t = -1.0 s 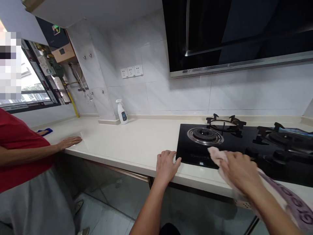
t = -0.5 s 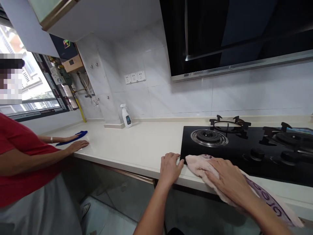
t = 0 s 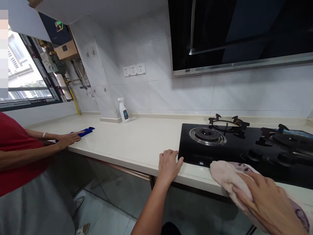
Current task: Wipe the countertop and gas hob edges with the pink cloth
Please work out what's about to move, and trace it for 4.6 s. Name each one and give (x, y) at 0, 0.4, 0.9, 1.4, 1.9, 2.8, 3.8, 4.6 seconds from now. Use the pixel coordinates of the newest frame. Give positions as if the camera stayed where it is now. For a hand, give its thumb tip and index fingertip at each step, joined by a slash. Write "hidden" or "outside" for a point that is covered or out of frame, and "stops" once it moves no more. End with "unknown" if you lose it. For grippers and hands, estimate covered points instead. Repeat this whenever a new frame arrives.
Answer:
pink cloth: (215, 181) (208, 182) (210, 171) (200, 161) (194, 164) (195, 164) (205, 178) (144, 162)
left hand: (181, 158)/(179, 153) (177, 158)/(179, 155) (179, 157)/(179, 155) (178, 158)/(178, 156) (173, 156)/(176, 153) (206, 160)/(201, 154) (223, 192)/(213, 172) (144, 155)/(145, 153)

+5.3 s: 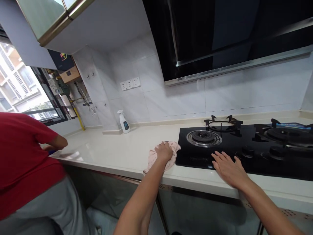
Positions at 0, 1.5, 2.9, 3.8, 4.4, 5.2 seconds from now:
pink cloth: (163, 156) (165, 159) (186, 147) (186, 151) (183, 141) (137, 152)
left hand: (170, 147)/(167, 145) (170, 156)/(167, 152) (198, 146)/(191, 140) (197, 148)/(191, 141) (191, 137)/(187, 133) (142, 145)/(138, 144)

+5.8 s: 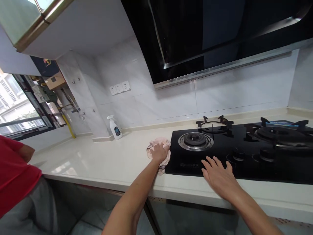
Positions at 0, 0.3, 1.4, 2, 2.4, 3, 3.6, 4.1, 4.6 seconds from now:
pink cloth: (159, 153) (160, 155) (136, 165) (159, 159) (153, 176) (145, 160) (162, 144) (162, 150) (157, 172)
left hand: (166, 146)/(163, 145) (168, 149)/(165, 148) (141, 157)/(139, 156) (168, 152)/(165, 149) (159, 172)/(158, 167) (150, 153)/(147, 151) (169, 138)/(164, 137) (169, 144)/(166, 144) (164, 165)/(162, 164)

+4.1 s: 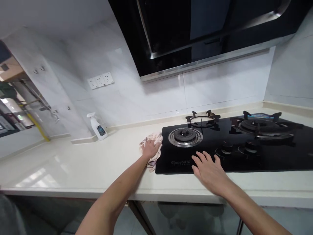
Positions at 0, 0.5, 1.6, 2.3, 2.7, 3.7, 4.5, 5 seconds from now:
pink cloth: (152, 149) (147, 174) (162, 170) (164, 147) (164, 142) (163, 165) (162, 142) (162, 158)
left hand: (159, 143)/(156, 143) (155, 166)/(152, 165) (175, 165)/(168, 155) (174, 141)/(167, 138) (171, 138)/(166, 135) (171, 158)/(167, 152) (169, 137)/(164, 135) (171, 151)/(165, 148)

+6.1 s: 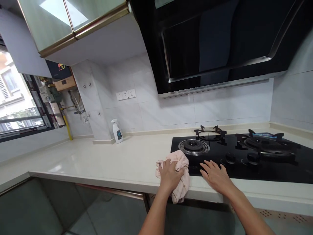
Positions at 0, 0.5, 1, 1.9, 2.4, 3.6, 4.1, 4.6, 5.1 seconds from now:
pink cloth: (175, 174) (174, 174) (176, 174) (166, 177) (189, 176) (153, 179) (169, 182) (163, 172) (163, 172)
left hand: (182, 169)/(178, 164) (182, 170)/(178, 164) (186, 178)/(178, 164) (168, 178)/(171, 169) (196, 179)/(193, 166) (158, 176)/(154, 170) (175, 179)/(169, 170) (169, 163)/(163, 160) (168, 165)/(163, 160)

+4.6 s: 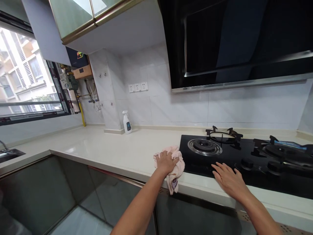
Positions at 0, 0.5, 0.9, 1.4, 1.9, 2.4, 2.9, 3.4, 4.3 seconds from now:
pink cloth: (170, 166) (170, 167) (171, 167) (172, 170) (172, 170) (172, 170) (171, 171) (172, 172) (171, 174)
left hand: (178, 159)/(171, 155) (177, 160)/(171, 155) (178, 162)/(172, 156) (178, 165)/(173, 159) (177, 165)/(172, 160) (177, 166)/(173, 160) (176, 166)/(172, 161) (176, 167)/(173, 161) (159, 163)/(157, 156)
right hand: (216, 174)/(212, 166) (215, 173)/(211, 166) (215, 173)/(212, 165) (216, 173)/(212, 166) (216, 173)/(212, 166) (216, 173)/(212, 166) (216, 173)/(212, 166) (216, 174)/(213, 166) (202, 164)/(198, 158)

